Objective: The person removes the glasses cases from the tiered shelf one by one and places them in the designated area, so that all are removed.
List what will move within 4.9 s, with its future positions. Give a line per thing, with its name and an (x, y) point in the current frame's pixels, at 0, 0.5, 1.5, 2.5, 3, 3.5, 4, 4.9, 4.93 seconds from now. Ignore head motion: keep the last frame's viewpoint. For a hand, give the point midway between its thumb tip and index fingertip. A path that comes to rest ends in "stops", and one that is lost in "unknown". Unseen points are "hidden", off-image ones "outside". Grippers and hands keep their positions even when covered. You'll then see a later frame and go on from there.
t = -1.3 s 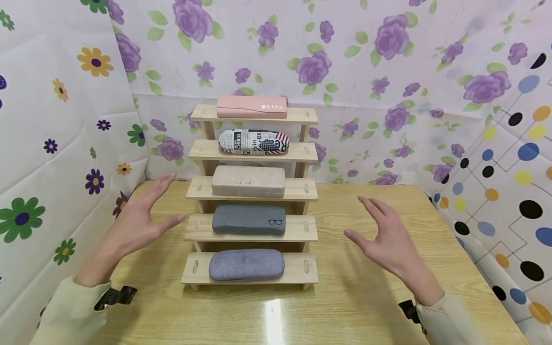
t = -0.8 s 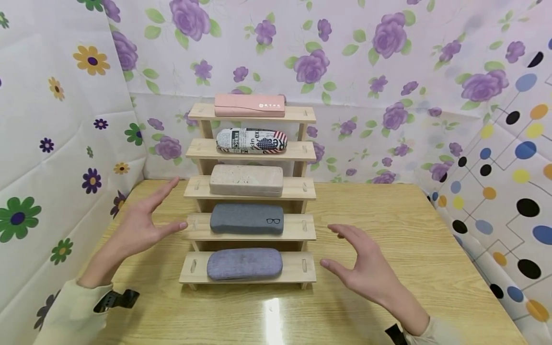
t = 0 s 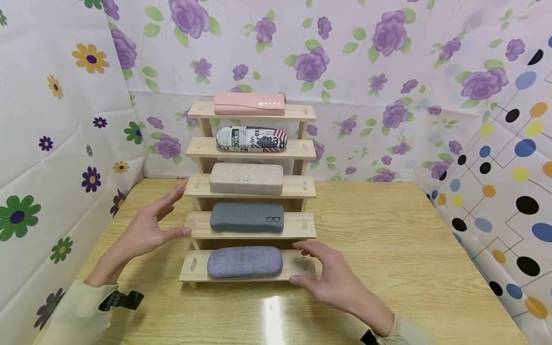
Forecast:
purple glasses case: (245, 262) (245, 262) (245, 261) (248, 263) (247, 263) (257, 264) (280, 255) (347, 203) (348, 202)
right hand: (288, 260) (278, 260) (269, 259) (268, 260) (267, 260) (273, 259) (297, 250) (365, 204) (366, 202)

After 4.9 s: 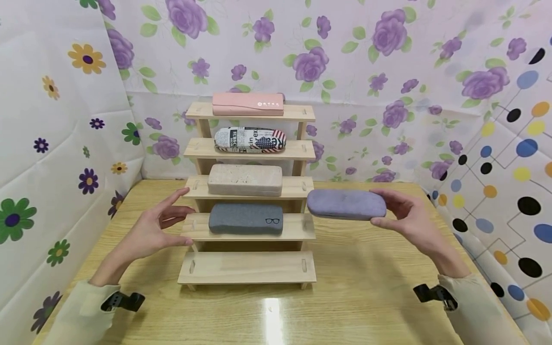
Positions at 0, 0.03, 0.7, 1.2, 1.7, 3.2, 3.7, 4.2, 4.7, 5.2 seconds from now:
purple glasses case: (347, 204) (348, 203) (362, 194) (357, 195) (351, 198) (346, 197) stops
right hand: (365, 205) (366, 203) (375, 193) (367, 193) (361, 195) (358, 196) (358, 195) (357, 195) (363, 193) (351, 200)

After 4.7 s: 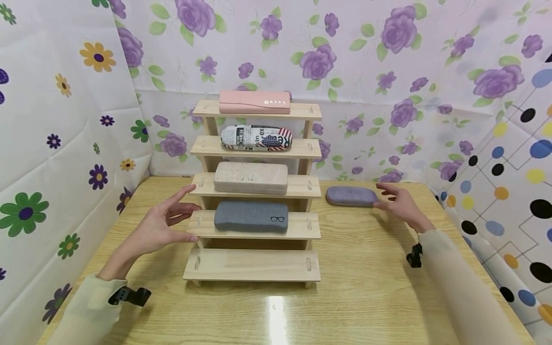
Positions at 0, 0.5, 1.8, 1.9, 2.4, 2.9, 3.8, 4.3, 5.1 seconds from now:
gray glasses case with glasses logo: (251, 217) (251, 217) (251, 217) (251, 217) (251, 217) (251, 217) (255, 218) (257, 220) (265, 223)
right hand: (369, 193) (357, 200) (287, 221) (284, 220) (278, 217) (277, 217) (277, 218) (278, 219) (284, 219)

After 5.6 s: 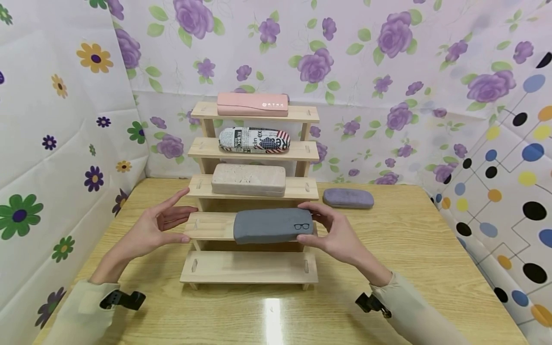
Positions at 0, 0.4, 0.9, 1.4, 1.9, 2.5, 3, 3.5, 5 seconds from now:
gray glasses case with glasses logo: (273, 225) (295, 220) (336, 208) (373, 202) (371, 206) (361, 212) stops
right hand: (294, 221) (317, 216) (359, 208) (393, 203) (386, 206) (375, 209) (371, 210) stops

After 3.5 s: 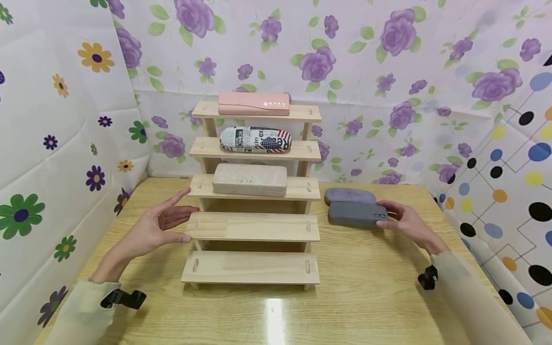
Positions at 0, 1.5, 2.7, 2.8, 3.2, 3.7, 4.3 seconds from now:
right hand: (371, 210) (369, 210) (370, 210) (370, 210) (369, 210) (370, 208) (343, 197)

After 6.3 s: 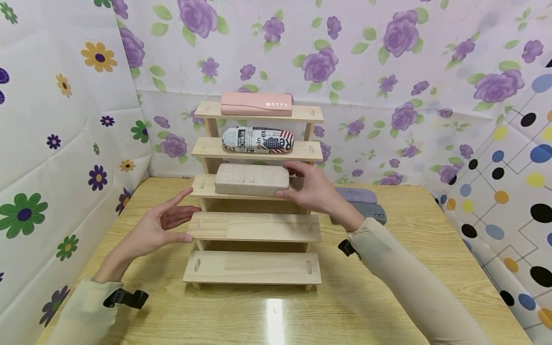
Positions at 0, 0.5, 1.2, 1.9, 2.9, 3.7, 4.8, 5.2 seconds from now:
beige glasses case: (252, 180) (255, 182) (257, 183) (260, 183) (260, 183) (280, 186) (348, 201) (374, 206)
right hand: (275, 179) (278, 181) (276, 182) (279, 182) (278, 182) (299, 184) (366, 200) (391, 206)

